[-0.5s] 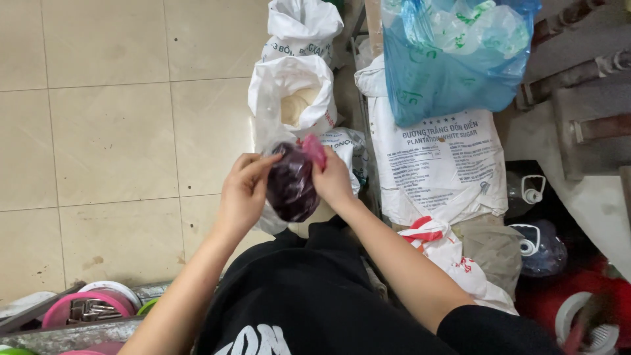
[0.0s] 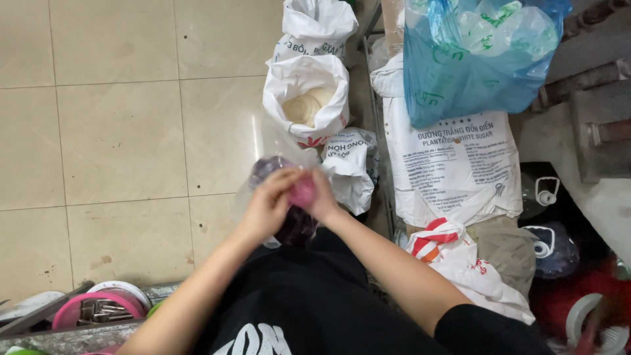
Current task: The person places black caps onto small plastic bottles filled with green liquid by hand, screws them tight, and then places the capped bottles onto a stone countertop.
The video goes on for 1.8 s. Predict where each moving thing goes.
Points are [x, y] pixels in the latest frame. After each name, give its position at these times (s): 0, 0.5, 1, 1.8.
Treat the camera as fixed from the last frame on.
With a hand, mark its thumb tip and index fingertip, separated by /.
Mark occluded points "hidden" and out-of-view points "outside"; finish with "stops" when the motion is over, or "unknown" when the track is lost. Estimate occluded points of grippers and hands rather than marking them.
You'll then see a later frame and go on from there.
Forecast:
clear plastic bag bundle with dark purple contents: [283, 197] [302, 180] [300, 170] [232, 173]
blue plastic bag filled with bags: [478, 57] [478, 57] [506, 32] [509, 62]
left hand: [285, 190]/[300, 171] [280, 157]/[285, 157] [253, 146]/[256, 149] [159, 171]/[166, 173]
right hand: [298, 181]/[299, 176] [308, 174]/[301, 168] [440, 58]/[434, 51] [558, 12]/[575, 21]

